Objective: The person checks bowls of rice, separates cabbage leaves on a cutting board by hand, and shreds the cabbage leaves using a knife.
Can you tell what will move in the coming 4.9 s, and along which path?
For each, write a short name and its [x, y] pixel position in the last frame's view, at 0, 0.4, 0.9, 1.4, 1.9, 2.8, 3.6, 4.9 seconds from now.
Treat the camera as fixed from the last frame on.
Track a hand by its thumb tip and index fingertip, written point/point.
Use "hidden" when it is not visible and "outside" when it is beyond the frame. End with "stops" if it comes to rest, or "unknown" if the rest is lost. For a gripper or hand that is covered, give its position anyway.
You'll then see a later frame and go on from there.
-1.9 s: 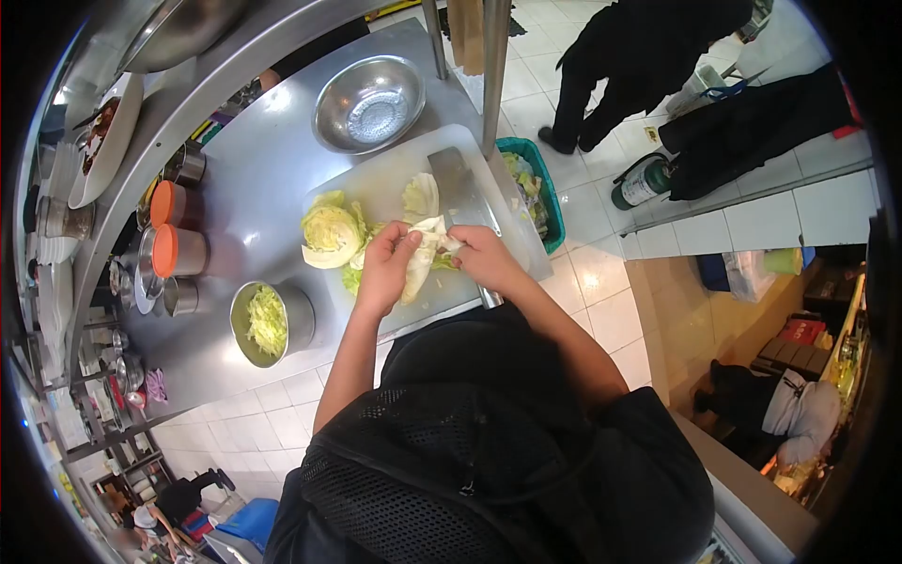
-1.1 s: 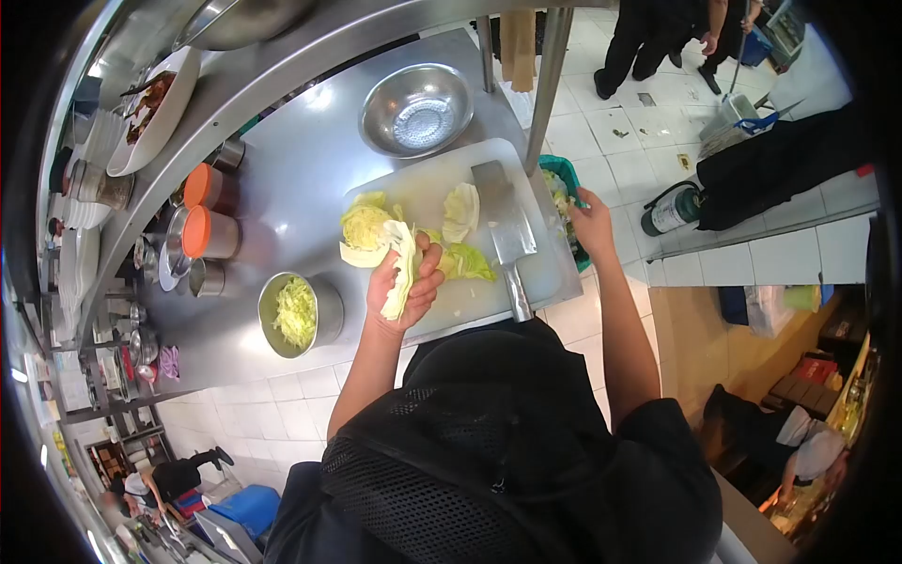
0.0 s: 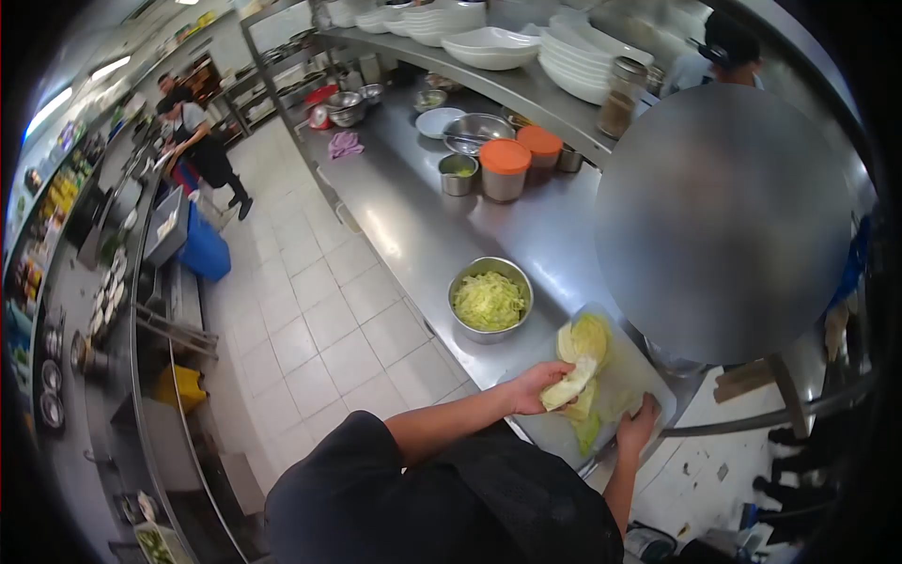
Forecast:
steel cleaver: [616, 443] [616, 443] [616, 443] [616, 443] [616, 443] [627, 449] [628, 462] [627, 484]
thick pale cabbage leaf: [568, 385] [564, 381] [568, 388] [577, 396] [602, 397] [594, 392] [642, 410] [674, 434]
flat pale cabbage leaf piece: [624, 409] [616, 414] [617, 421] [658, 508] hidden hidden hidden hidden
left hand: [572, 362]/[585, 374] [569, 360]/[583, 370] [578, 367]/[592, 378] [579, 375]/[590, 384] [592, 375]/[600, 388] [582, 371]/[592, 382] [609, 424]/[627, 417] [661, 438]/[668, 436]
right hand: [630, 410]/[648, 388] [634, 413]/[643, 402] [632, 425]/[641, 420] [656, 510]/[657, 502] [630, 477]/[635, 475] [610, 465]/[623, 452] [613, 475]/[624, 468] [599, 517]/[614, 508]

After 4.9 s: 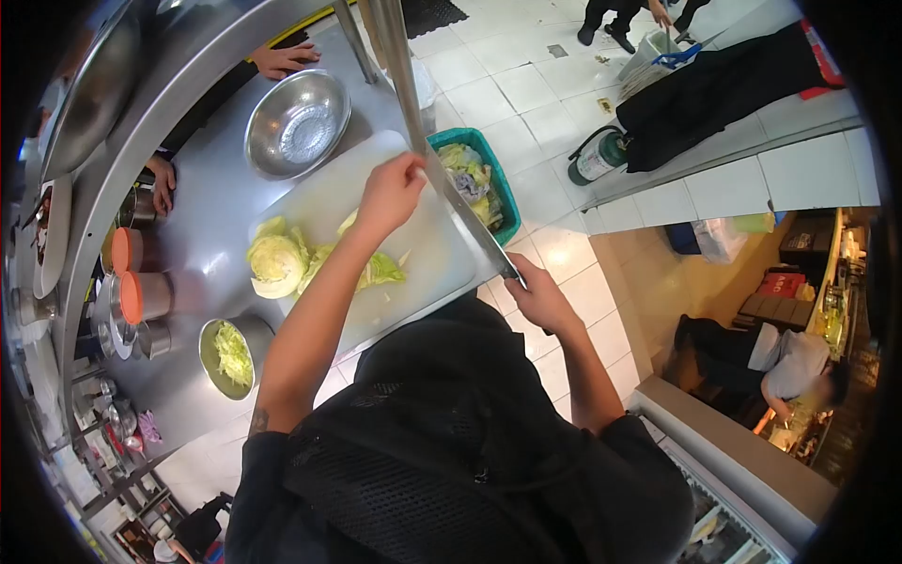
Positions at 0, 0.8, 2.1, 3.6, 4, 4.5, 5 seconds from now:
steel cleaver: [476, 228] [452, 234] [427, 221] [461, 237] [479, 201] [436, 224] [430, 221]
green cabbage leaf: [383, 268] [383, 268] [338, 215] [432, 230] [383, 213] [371, 214] [371, 214]
pile of light green cabbage leaves: [318, 268] [318, 268] [318, 268] [318, 268] [318, 268] [318, 268] [324, 303]
small curled cabbage leaf piece: hidden hidden hidden hidden hidden [341, 225] [328, 253]
left hand: [419, 177]/[422, 162] [433, 174]/[432, 167] [324, 221]/[341, 207] [425, 227]/[425, 210] [373, 215]/[374, 206] [348, 230]/[341, 205] [332, 316]/[320, 283]
right hand: [508, 277]/[505, 249] [468, 264]/[465, 237] [456, 264]/[454, 237] [482, 284]/[486, 266] [501, 244]/[502, 222] [458, 265]/[461, 239] [455, 268]/[457, 241]

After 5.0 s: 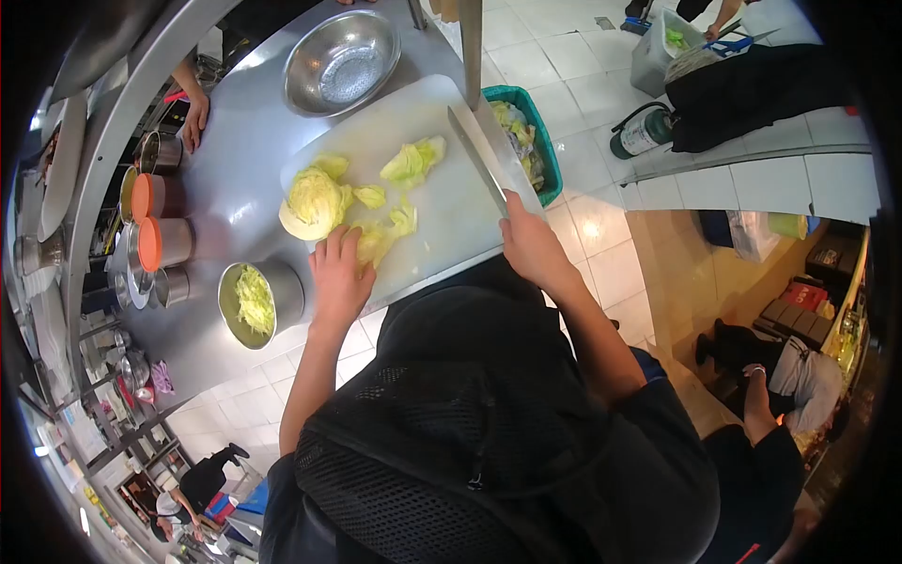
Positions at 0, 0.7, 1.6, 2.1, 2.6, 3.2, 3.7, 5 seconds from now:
steel cleaver: [483, 169] [480, 167] [484, 167] [482, 166] [480, 164] [483, 158] [479, 162] [444, 153]
thick pale cabbage leaf: [409, 165] [409, 165] [409, 165] [409, 165] [409, 165] [409, 165] [426, 152] [383, 176]
green cabbage leaf: [416, 157] [416, 157] [416, 157] [416, 157] [416, 157] [416, 157] [433, 146] hidden
pile of light green cabbage leaves: [364, 245] [337, 264] stops
small cabbage leaf piece: [402, 220] [405, 209] [409, 162] hidden hidden hidden hidden hidden
small curled cabbage leaf piece: [369, 196] [369, 196] [370, 179] [371, 169] [390, 156] hidden hidden hidden
left hand: [368, 263]/[357, 227] [402, 223]/[400, 205] [405, 175]/[411, 159] [370, 180]/[380, 166] [387, 157]/[394, 144] [415, 184]/[409, 178] [418, 139]/[421, 131] [422, 163]/[427, 152]
right hand: [506, 221]/[509, 194] [504, 221]/[504, 194] [505, 214]/[507, 187] [503, 214]/[505, 186] [501, 213]/[504, 185] [503, 213]/[505, 187] [500, 211]/[502, 184] [485, 206]/[481, 186]

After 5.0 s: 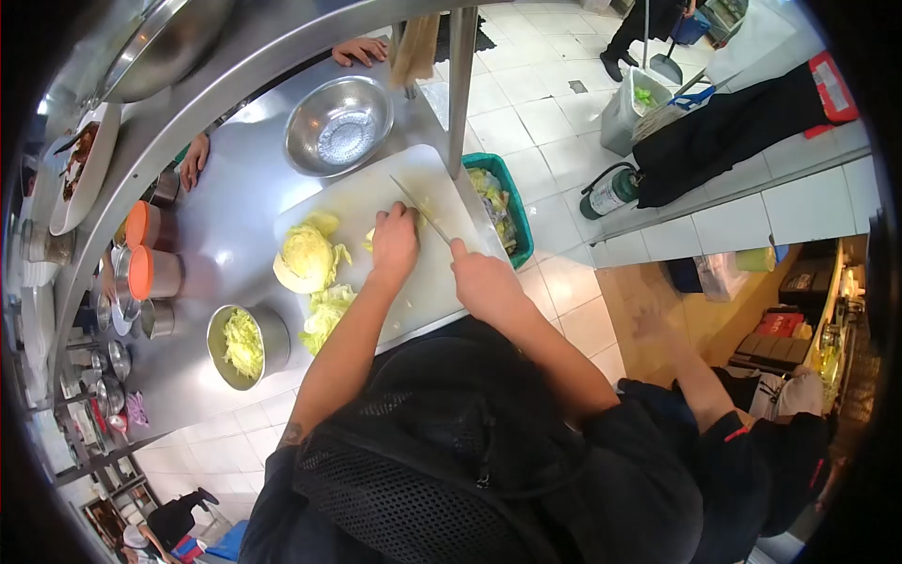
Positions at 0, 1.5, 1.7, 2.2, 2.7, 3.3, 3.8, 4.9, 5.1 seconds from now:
steel cleaver: [428, 219] [407, 218] [419, 228] [398, 210] [400, 223] [395, 223] [396, 221] [391, 234] [389, 227]
left hand: [408, 227]/[412, 216] [394, 226]/[397, 217] [391, 225]/[395, 219] [391, 222]/[392, 218] [389, 219]/[389, 219] [386, 223]/[387, 222] [384, 227]/[387, 224] stops
right hand: [464, 267]/[460, 249] [435, 256]/[435, 238] [439, 266]/[434, 243] [427, 250]/[424, 232] [432, 269]/[429, 252] [427, 266]/[426, 251] [427, 259]/[425, 244] [428, 276]/[427, 265] [426, 270]/[419, 249]

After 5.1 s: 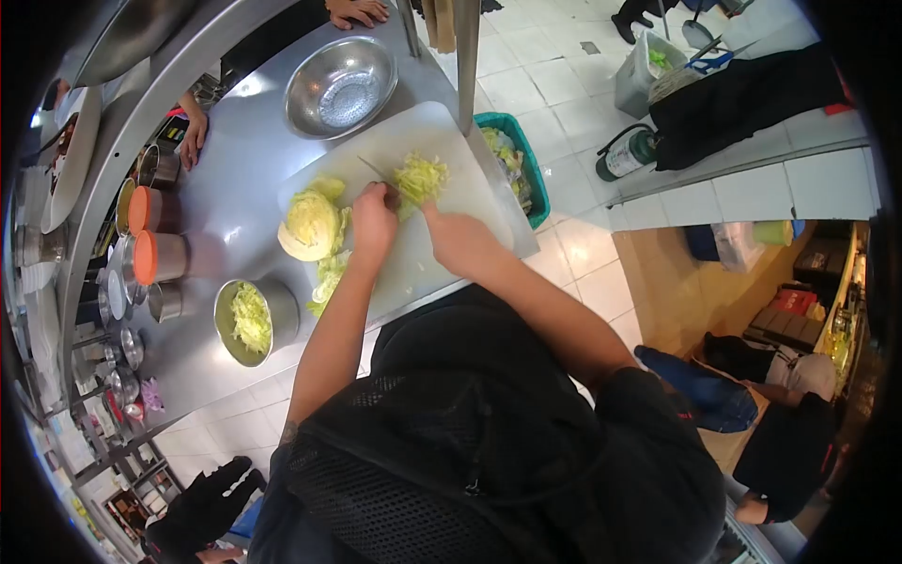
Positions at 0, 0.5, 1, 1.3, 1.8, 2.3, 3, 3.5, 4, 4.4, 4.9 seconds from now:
steel cleaver: [400, 189] [404, 205] [407, 214] [384, 186] [398, 208] [387, 203] [397, 223] [464, 165] [416, 208] [241, 319] [427, 211]
shredded cabbage: [420, 178] [420, 178] [420, 178] [420, 178] [420, 178] [420, 178] [420, 178] [409, 186] [397, 193] [240, 313] [252, 320]
left hand: [391, 194]/[392, 189] [387, 197]/[390, 192] [386, 202]/[387, 198] [387, 205]/[388, 199] [385, 206]/[385, 200] [382, 216]/[383, 212] [383, 219]/[383, 213] [395, 212]/[367, 177] [408, 205]/[379, 170] [248, 313]/[201, 301] [282, 296]/[273, 286]
right hand: [442, 233]/[434, 210] [446, 250]/[444, 238] [451, 264]/[442, 241] [421, 220]/[420, 209] [441, 253]/[434, 236] [424, 240]/[426, 230] [441, 262]/[441, 251] [496, 214]/[494, 197] [446, 247]/[438, 228] [288, 334]/[270, 315] [450, 253]/[443, 224]

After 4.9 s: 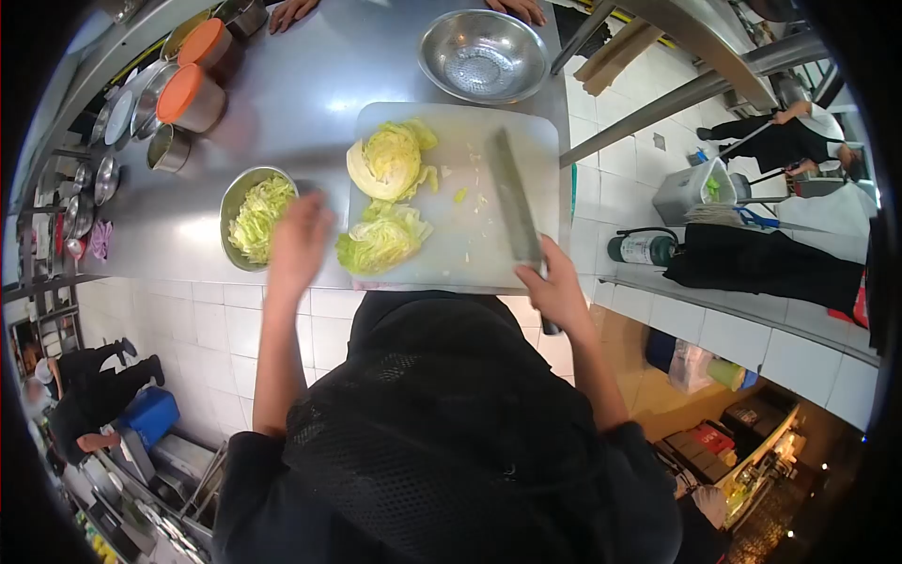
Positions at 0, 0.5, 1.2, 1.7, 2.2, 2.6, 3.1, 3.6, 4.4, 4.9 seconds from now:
steel cleaver: [519, 219] [538, 234] [501, 188] stops
pile of light green cabbage leaves: [382, 238] [387, 232] [388, 238] [412, 227] stops
left hand: [329, 215]/[320, 199] [396, 260]/[351, 210] [404, 255]/[373, 214] [420, 242]/[394, 203] stops
right hand: [520, 266]/[524, 237] [526, 277]/[542, 252] [496, 256]/[499, 220] [499, 251]/[503, 221] stops

